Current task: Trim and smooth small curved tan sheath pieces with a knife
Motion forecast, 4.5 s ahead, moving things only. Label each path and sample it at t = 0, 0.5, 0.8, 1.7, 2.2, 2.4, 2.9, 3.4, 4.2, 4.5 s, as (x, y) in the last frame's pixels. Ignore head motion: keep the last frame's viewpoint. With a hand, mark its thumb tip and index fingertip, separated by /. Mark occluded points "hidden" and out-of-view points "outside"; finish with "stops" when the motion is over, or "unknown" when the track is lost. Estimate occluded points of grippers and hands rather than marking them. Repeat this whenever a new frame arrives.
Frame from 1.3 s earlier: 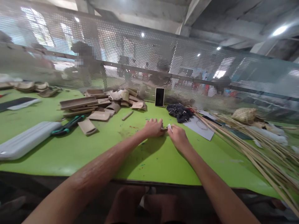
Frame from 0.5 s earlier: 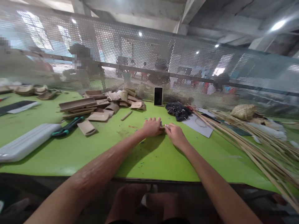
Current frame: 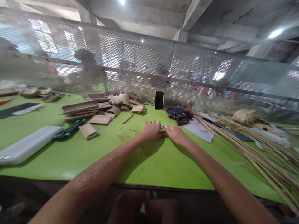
left hand: (164, 135)/(159, 126) (164, 134)/(158, 126) (163, 134)/(159, 126) (164, 134)/(158, 126) (164, 133)/(157, 127) (164, 132)/(156, 128) (163, 133)/(156, 131) stops
right hand: (165, 129)/(166, 134) (166, 132)/(164, 131) (166, 131)/(163, 131) (165, 129)/(163, 132) (164, 128)/(163, 131) (165, 128)/(162, 130) (164, 128)/(162, 130) (165, 130)/(160, 128) stops

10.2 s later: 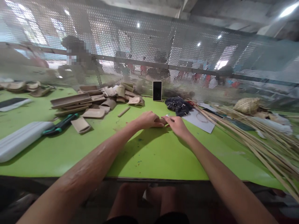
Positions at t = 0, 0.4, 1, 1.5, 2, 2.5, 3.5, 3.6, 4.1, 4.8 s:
right hand: (164, 116)/(161, 118) (164, 115)/(162, 122) (163, 116)/(163, 123) (163, 116)/(163, 124) (163, 115)/(164, 124) (164, 116)/(164, 124) (164, 116)/(163, 123) (163, 117)/(164, 124) (162, 118)/(162, 122) (162, 116)/(162, 122)

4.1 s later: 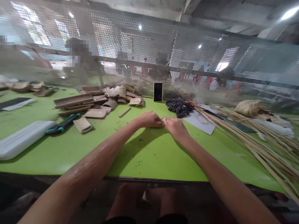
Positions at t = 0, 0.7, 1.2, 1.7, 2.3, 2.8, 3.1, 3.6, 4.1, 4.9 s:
small grey-white knife: (164, 120) (165, 119) (172, 117) (170, 117) stops
right hand: (162, 119)/(162, 122) (162, 117)/(162, 123) (171, 113)/(166, 116) (167, 116)/(163, 121) (166, 116)/(165, 125) (166, 116)/(165, 125) (167, 116)/(166, 126) (167, 116)/(166, 125) stops

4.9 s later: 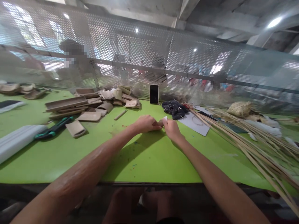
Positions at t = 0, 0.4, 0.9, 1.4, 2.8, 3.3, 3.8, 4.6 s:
small curved tan sheath piece: (158, 125) (157, 127) (157, 130) (158, 128) (150, 122) (152, 118) (155, 117) (155, 119)
small grey-white knife: (164, 119) (171, 118) (171, 119) (170, 122) (173, 122) (167, 117) (167, 113) (165, 115)
left hand: (162, 127)/(155, 128) (161, 130)/(152, 130) (166, 137)/(161, 125) (157, 135)/(160, 124) (155, 116)/(155, 110) (147, 111)/(148, 110) (153, 111)/(154, 115) (153, 123)/(153, 120)
right hand: (163, 118)/(162, 125) (166, 118)/(166, 113) (167, 118)/(166, 113) (170, 115)/(165, 119) (169, 122)/(167, 117) (161, 113)/(160, 113) (163, 109)/(162, 112) (160, 112)/(157, 115)

